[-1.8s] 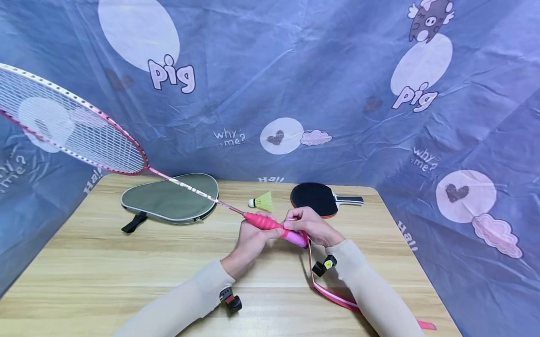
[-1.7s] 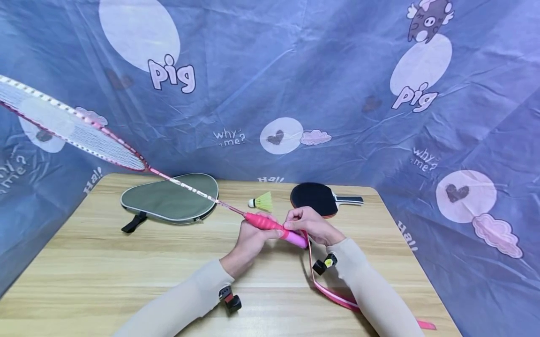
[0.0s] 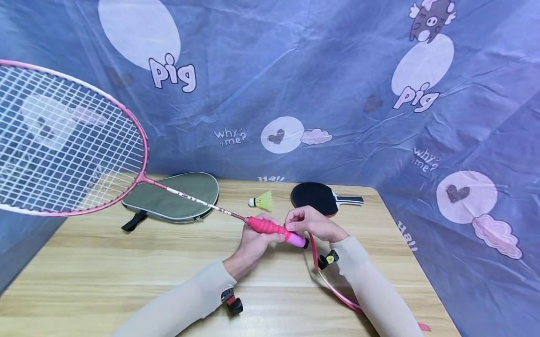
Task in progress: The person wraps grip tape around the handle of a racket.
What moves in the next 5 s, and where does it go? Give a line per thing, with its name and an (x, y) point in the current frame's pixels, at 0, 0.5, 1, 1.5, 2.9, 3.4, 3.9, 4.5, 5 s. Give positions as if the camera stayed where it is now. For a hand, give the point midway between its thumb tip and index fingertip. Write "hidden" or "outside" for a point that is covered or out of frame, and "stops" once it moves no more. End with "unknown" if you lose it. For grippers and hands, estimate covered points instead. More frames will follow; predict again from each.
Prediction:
pink and white badminton racket: (162, 186) (165, 181) (179, 158) (175, 165) (160, 172) (166, 168) (159, 171) (161, 170) (170, 163)
pink grip tape: (311, 240) (310, 235) (310, 241) (304, 233) (289, 223) (288, 228) stops
left hand: (287, 233) (288, 233) (288, 222) (286, 223) (288, 221) (287, 226) (289, 228) (289, 220) (288, 222)

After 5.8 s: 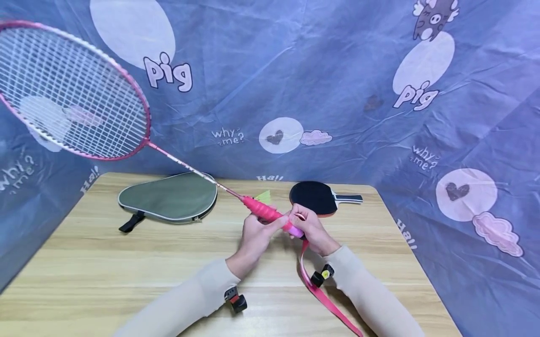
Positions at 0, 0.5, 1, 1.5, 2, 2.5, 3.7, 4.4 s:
pink and white badminton racket: (165, 154) (174, 159) (158, 168) (155, 172) (154, 164) (152, 171) (160, 159) (148, 168)
left hand: (288, 215) (288, 224) (289, 227) (284, 219) (282, 217) (286, 221) (282, 219) (284, 215)

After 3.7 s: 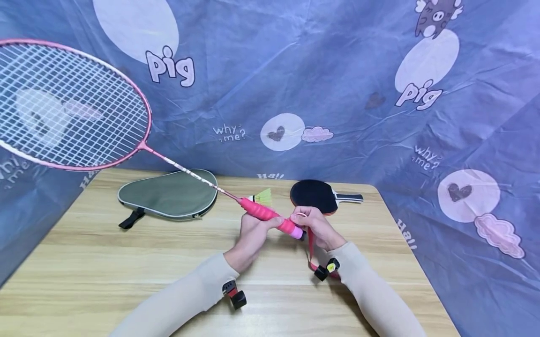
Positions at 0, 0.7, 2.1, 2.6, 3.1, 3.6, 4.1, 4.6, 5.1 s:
pink and white badminton racket: (160, 156) (148, 166) (150, 166) (162, 155) (157, 154) (139, 177) (154, 158) (145, 178) (154, 164)

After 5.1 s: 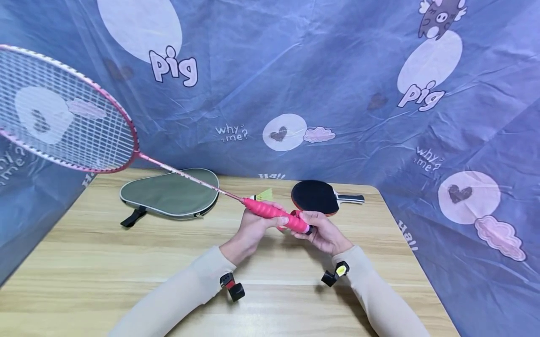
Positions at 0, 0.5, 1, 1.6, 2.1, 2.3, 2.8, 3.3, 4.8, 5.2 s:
pink and white badminton racket: (157, 163) (159, 164) (157, 172) (156, 175) (158, 182) (154, 186) (156, 192) (159, 198) (165, 181) (161, 194)
left hand: (290, 214) (284, 211) (285, 214) (284, 207) (286, 214) (287, 214) (289, 216) (284, 208) (282, 203) (287, 210)
right hand: (303, 217) (302, 217) (308, 216) (311, 215) (313, 213) (313, 213) (313, 216) (320, 211) (319, 216) (322, 215)

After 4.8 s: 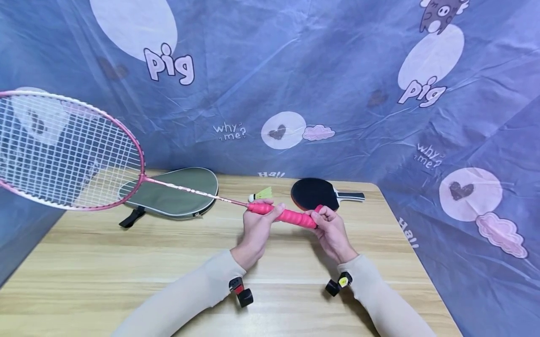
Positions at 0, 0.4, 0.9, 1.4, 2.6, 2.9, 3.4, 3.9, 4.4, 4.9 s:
pink and white badminton racket: (162, 184) (158, 198) (160, 203) (164, 188) (164, 199) (160, 203) (165, 181) (166, 180) (162, 183) (166, 161)
left hand: (284, 205) (289, 212) (292, 217) (286, 209) (289, 215) (286, 213) (280, 205) (283, 206) (278, 200) (278, 206)
right hand: (322, 217) (324, 215) (326, 214) (326, 216) (322, 214) (319, 214) (318, 214) (320, 218) (326, 213) (317, 230)

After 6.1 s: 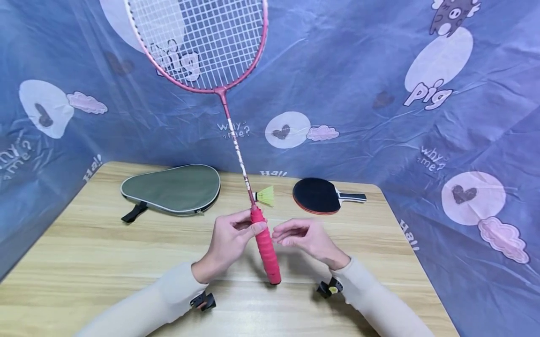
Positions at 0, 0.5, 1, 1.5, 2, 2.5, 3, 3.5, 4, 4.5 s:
pink and white badminton racket: (227, 113) (264, 130) (294, 163) (295, 189) (284, 184) (281, 195) (276, 219) (270, 244) (268, 255) (265, 256)
pink grip tape: (266, 246) (243, 261) (210, 271) (191, 274) (190, 231) (174, 225) (168, 240) (169, 251) (170, 259) (169, 260)
left hand: (270, 222) (258, 236) (242, 248) (227, 256) (209, 233) (193, 226) (187, 240) (185, 257) (185, 266) (184, 266)
right hand: (283, 237) (347, 158) (409, 120) (423, 125) (405, 145) (402, 176) (388, 209) (378, 248) (376, 261) (372, 264)

